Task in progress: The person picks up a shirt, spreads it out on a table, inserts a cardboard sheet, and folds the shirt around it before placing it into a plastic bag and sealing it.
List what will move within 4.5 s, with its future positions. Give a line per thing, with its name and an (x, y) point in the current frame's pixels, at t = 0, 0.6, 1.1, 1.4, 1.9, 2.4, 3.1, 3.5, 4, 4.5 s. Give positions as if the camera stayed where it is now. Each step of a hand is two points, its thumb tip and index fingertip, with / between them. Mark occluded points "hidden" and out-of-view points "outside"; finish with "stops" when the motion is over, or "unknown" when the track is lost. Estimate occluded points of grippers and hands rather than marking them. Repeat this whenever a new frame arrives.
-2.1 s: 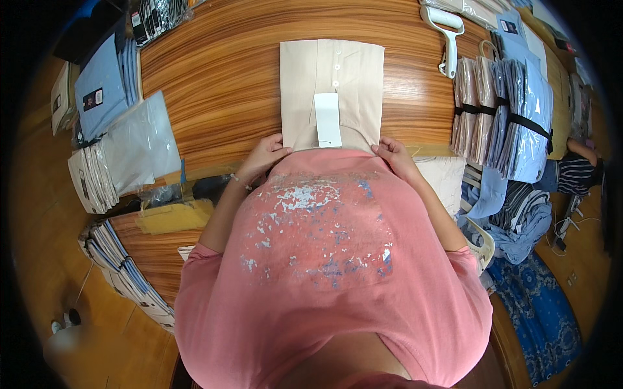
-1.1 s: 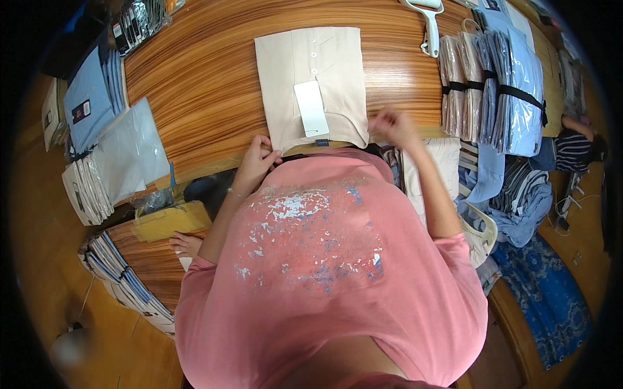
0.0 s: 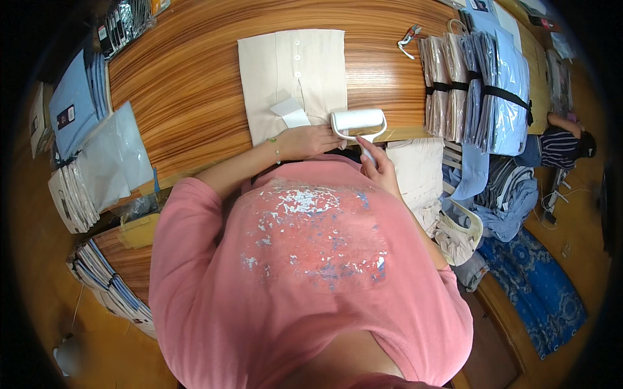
white lint roller: (360, 136) (402, 29) stops
navy and white hang tag: (291, 112) (290, 117) (296, 98) (311, 92) (316, 96) (321, 80) stops
clear plastic bag: hidden hidden hidden hidden hidden hidden (112, 163) (90, 169) (182, 53) (201, 26)
left hand: (327, 149)/(341, 141) (284, 101)/(278, 87) (276, 90)/(277, 80) (293, 135)/(295, 128) (302, 137)/(301, 132) (304, 128)/(301, 117) (132, 165)/(137, 170) (76, 189)/(83, 189) (125, 88)/(139, 82) (162, 29)/(175, 31)
right hand: (363, 145)/(358, 128) (313, 101)/(313, 88) (304, 99)/(293, 92) (311, 92)/(310, 85) (317, 95)/(317, 88) (324, 81)/(332, 67) (319, 45)/(321, 35) (373, 28)/(384, 20) (200, 69)/(201, 45) (283, 14)/(276, 17)

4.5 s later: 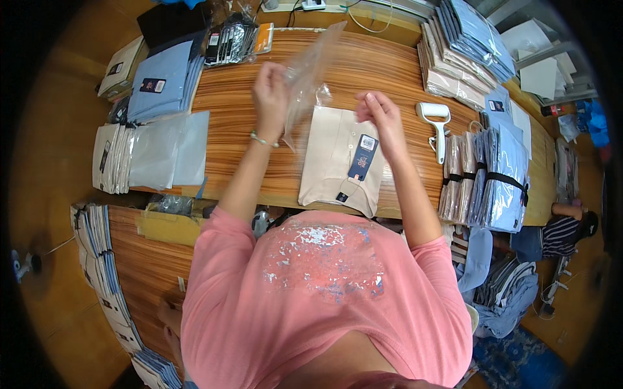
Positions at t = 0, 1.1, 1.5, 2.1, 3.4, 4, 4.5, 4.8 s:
clear plastic bag: (308, 83) (331, 87) (314, 90) (302, 100) (323, 88) (311, 132) (155, 203) (193, 200)
left hand: (283, 69)/(289, 76) (319, 85)/(309, 71) (288, 70)/(285, 66) (268, 77)/(268, 69) (315, 98)/(327, 96) (303, 146)/(313, 124) (166, 201)/(152, 203) (204, 204)/(204, 207)
right hand: (361, 97)/(355, 98) (364, 87)/(364, 85) (372, 88)/(372, 81) (385, 101)/(384, 83) (325, 106)/(321, 93) (307, 120)/(303, 114) (281, 145)/(275, 144) (297, 143)/(291, 141)

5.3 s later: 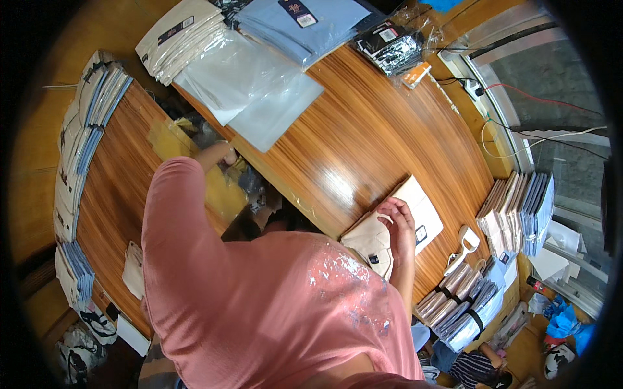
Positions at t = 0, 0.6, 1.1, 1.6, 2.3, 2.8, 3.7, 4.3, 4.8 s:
clear plastic bag: hidden (239, 78) (293, 30) (463, 187) (448, 199) (443, 211) (455, 239) (443, 230) (459, 187)
left hand: (225, 164)/(222, 165) (245, 139)/(240, 143) (284, 15)/(287, 11) (440, 162)/(438, 116) (431, 174)/(433, 171) (423, 162)/(420, 162) (463, 225)/(461, 213) (456, 215)/(451, 212) (423, 138)/(419, 141)
right hand: (395, 206)/(389, 200) (401, 208)/(394, 201) (414, 210)/(411, 197) (478, 207)/(477, 194) (455, 219)/(453, 215) (467, 229)/(464, 228) (471, 226)/(462, 222) (468, 216)/(459, 216) (481, 215)/(473, 213)

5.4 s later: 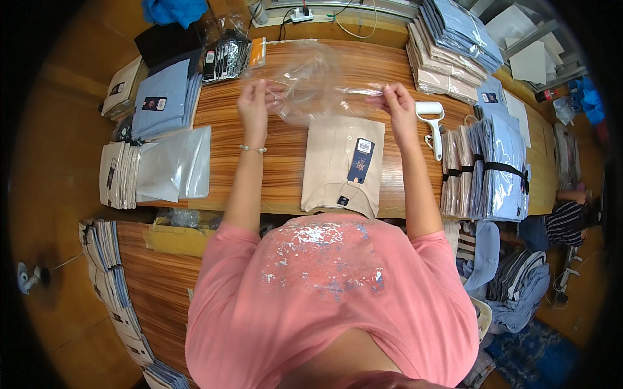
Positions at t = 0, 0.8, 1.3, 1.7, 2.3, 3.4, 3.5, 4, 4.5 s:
clear plastic bag: (313, 86) (293, 87) (277, 94) (307, 85) (319, 93) (271, 85) (273, 86) (308, 72) (314, 67)
left hand: (265, 81)/(272, 82) (242, 84)/(249, 83) (226, 91)/(233, 88) (231, 96)/(222, 93) (350, 125)/(347, 98) (223, 58)/(228, 59) (224, 58)/(228, 59) (249, 56)/(255, 53) (248, 50)/(239, 55)
right hand: (386, 87)/(380, 93) (395, 80)/(381, 80) (304, 104)/(308, 107) (369, 89)/(368, 94) (373, 88)/(364, 91) (310, 75)/(311, 71) (327, 61)/(319, 65) (360, 57)/(355, 51) (369, 58)/(376, 56)

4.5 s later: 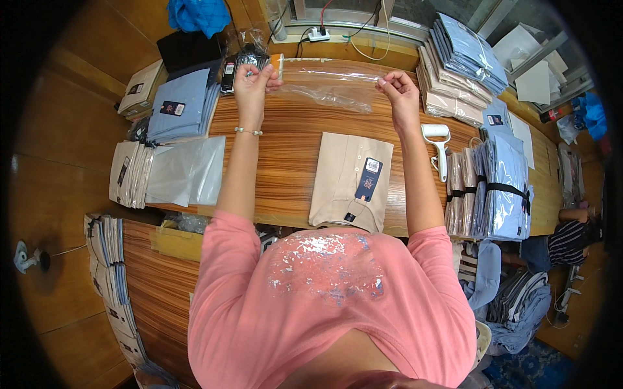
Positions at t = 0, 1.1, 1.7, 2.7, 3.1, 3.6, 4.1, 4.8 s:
clear plastic bag: (329, 87) (330, 87) (342, 103) (360, 117) (357, 114) (357, 104) (360, 116) (354, 164)
left hand: (268, 66)/(259, 70) (274, 76)/(275, 70) (301, 78)/(302, 75) (330, 119)/(330, 120) (326, 116)/(326, 114) (327, 130)/(324, 129) (327, 150)/(329, 142) (315, 210)/(315, 204)
right hand: (381, 81)/(387, 79) (386, 83)/(388, 79) (367, 86)/(370, 69) (393, 142)/(398, 135) (390, 141)/(387, 141) (385, 142)/(385, 143) (388, 161)/(395, 161) (377, 217)/(379, 219)

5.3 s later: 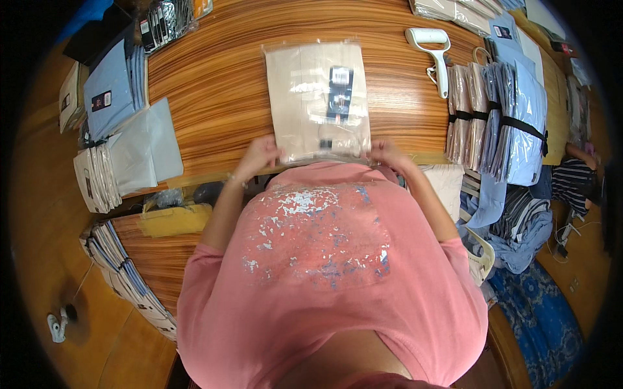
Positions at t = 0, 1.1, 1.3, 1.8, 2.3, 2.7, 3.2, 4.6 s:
folded beige shirt: (317, 102) (322, 38) (319, 45) stops
clear plastic bag: (317, 102) (321, 44) (325, 51) (325, 51) (325, 51) (325, 51) (320, 53) (317, 58)
left hand: (284, 152)/(285, 147) (320, 86)/(324, 82) (330, 125)/(337, 124) (330, 117)/(333, 106) (333, 103)/(340, 86) (311, 141)/(316, 125) (337, 95)/(352, 79) (345, 88)/(359, 67)
right hand: (363, 150)/(364, 152) (353, 57)/(353, 53) (364, 75)/(368, 52) (341, 86)/(334, 72) (342, 79)/(336, 66) (327, 107)/(325, 95) (298, 125)/(298, 117) (343, 126)/(341, 121)

